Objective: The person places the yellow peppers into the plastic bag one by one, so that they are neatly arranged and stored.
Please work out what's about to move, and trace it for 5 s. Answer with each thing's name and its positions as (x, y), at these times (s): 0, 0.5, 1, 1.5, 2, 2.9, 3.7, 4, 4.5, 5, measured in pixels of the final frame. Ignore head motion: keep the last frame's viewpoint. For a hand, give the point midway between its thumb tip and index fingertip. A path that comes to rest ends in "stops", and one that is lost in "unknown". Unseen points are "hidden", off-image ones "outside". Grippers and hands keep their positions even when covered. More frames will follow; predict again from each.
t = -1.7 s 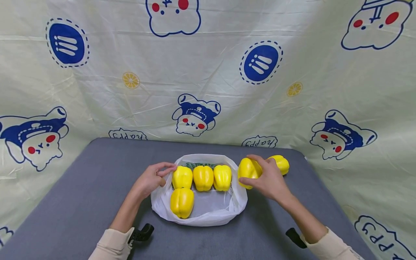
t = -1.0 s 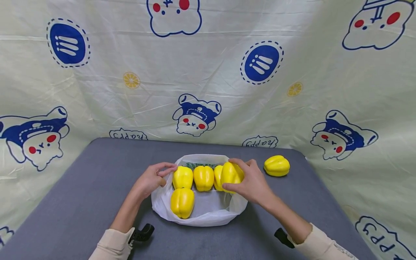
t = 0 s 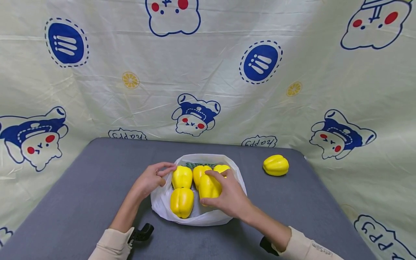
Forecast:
yellow bell pepper: (210, 189) (207, 195) (206, 199) stops
right hand: (211, 185) (207, 192) (206, 197) (205, 199) (205, 196) (207, 195) (209, 195) (209, 195) (211, 191) (221, 180)

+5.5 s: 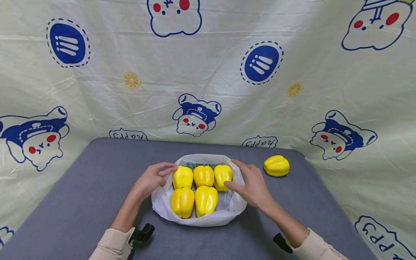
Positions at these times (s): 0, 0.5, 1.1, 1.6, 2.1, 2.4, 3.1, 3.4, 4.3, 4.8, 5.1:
right hand: (236, 172) (252, 165) (266, 159) (275, 156) (279, 154) (279, 155) (280, 157) stops

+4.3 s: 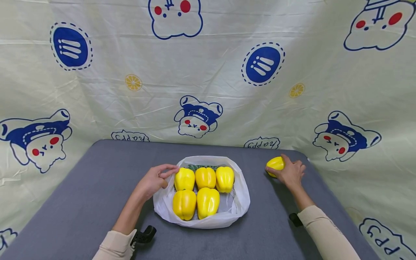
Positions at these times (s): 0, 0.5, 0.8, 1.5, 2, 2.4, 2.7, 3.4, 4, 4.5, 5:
yellow bell pepper: (278, 168) (278, 167) (277, 168) (276, 167) (274, 165) (268, 163) (263, 162) (246, 168) (236, 181) (232, 190) (230, 198)
right hand: (281, 161) (281, 161) (281, 161) (281, 162) (278, 161) (272, 160) (267, 159) (249, 166) (239, 180) (236, 190) (235, 198)

